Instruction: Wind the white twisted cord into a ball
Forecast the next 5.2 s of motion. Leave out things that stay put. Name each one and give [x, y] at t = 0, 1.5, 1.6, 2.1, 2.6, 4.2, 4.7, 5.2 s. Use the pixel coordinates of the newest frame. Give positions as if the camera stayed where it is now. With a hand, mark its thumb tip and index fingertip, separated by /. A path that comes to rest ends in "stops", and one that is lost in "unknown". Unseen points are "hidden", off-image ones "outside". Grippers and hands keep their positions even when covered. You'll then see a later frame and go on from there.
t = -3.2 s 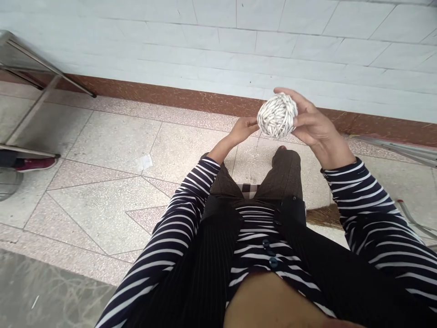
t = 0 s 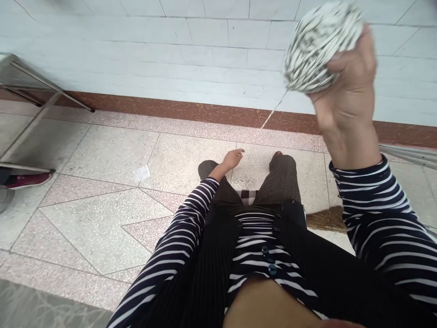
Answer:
ball of white twisted cord: [321, 47] [273, 106] [277, 105] [310, 71] [262, 142] hidden [392, 28] [341, 43]
left hand: [245, 155]/[247, 154] [267, 119]/[270, 123] [265, 122]/[268, 131] [252, 141]/[254, 149] [254, 131]/[251, 140] [251, 135]/[253, 139] [252, 98]/[254, 103] [252, 129]/[256, 134]
right hand: [316, 75]/[336, 34] [279, 110]/[282, 91] [283, 108]/[286, 88] [308, 82]/[326, 48] [260, 151]/[255, 130] unknown

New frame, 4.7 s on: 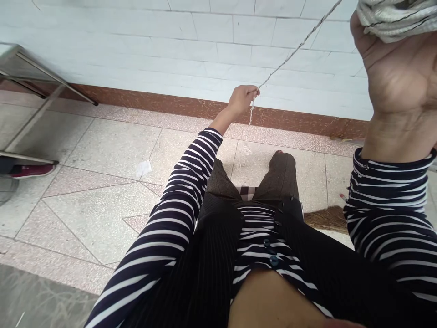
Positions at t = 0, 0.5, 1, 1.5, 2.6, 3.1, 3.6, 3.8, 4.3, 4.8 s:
ball of white twisted cord: [397, 16] [347, 33] [315, 44] [324, 45] [312, 51] [358, 23] outside [339, 38] [274, 109] [270, 133]
left hand: [254, 94]/[257, 99] [254, 125]/[258, 131] [261, 128]/[265, 129] [259, 134]/[260, 132] [267, 124]/[271, 135] [259, 110]/[262, 118] [271, 134]/[269, 146] [251, 141]/[252, 148] [262, 129]/[260, 118] [259, 138]/[257, 146]

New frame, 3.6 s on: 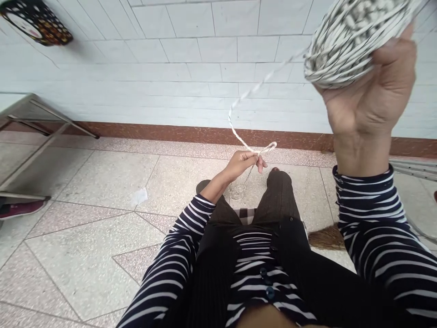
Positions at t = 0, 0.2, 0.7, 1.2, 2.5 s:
ball of white twisted cord: [356, 41] [298, 88] [260, 137] [259, 158] [254, 185]
left hand: [261, 158]/[260, 169] [245, 164]/[247, 171] [254, 153]/[251, 143] [252, 160]/[251, 169] [249, 172]/[249, 179]
right hand: [362, 44]/outside [311, 93]/[323, 62] [266, 137]/[265, 118] [268, 157]/[265, 142] [261, 188]/[254, 174]

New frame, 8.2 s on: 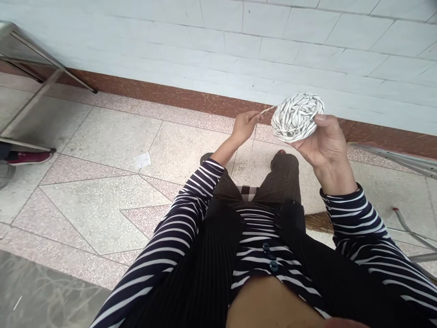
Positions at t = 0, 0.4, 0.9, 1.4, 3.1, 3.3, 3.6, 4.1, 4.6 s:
ball of white twisted cord: [297, 118] [325, 96] [365, 99] [383, 93] [356, 97] [356, 97] [352, 96] [311, 107] [306, 109]
left hand: [262, 115]/[264, 122] [263, 148]/[264, 154] [242, 77]/[246, 84] [257, 122]/[254, 128] [255, 103]/[251, 110] [274, 86]/[273, 96] [259, 133]/[258, 139] [270, 134]/[276, 134] [269, 128]/[269, 133]
right hand: [312, 116]/[314, 99] [334, 103]/[349, 87] [374, 118]/[415, 59] [407, 109]/outside [384, 107]/[414, 42] [374, 109]/[409, 41] [367, 108]/[424, 51] [323, 113]/[328, 94] [319, 110]/[316, 94]

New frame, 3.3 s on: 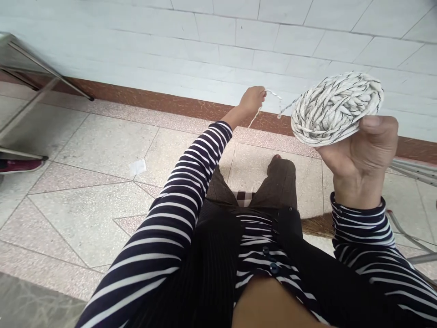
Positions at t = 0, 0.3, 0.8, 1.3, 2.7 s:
ball of white twisted cord: [337, 108] [333, 108] [298, 116] [295, 118] [259, 165]
left hand: [267, 95]/[266, 104] [254, 139]/[253, 145] [264, 140]/[270, 141] [262, 135]/[262, 139] [256, 151]/[253, 159]
right hand: [352, 119]/[377, 61] [346, 119]/[390, 70] [309, 122]/[313, 104] [306, 119]/[303, 104] [255, 167]/[258, 157]

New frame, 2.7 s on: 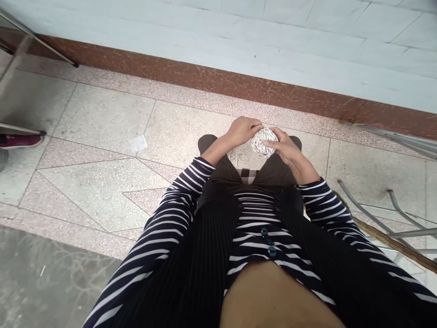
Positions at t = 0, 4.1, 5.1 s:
ball of white twisted cord: [264, 141] [383, 71] [295, 109]
left hand: [262, 126]/[258, 135] [242, 102]/[242, 82] [263, 116]/[262, 108]
right hand: [261, 143]/[264, 133] [379, 79]/[379, 35] [313, 105]/[298, 86]

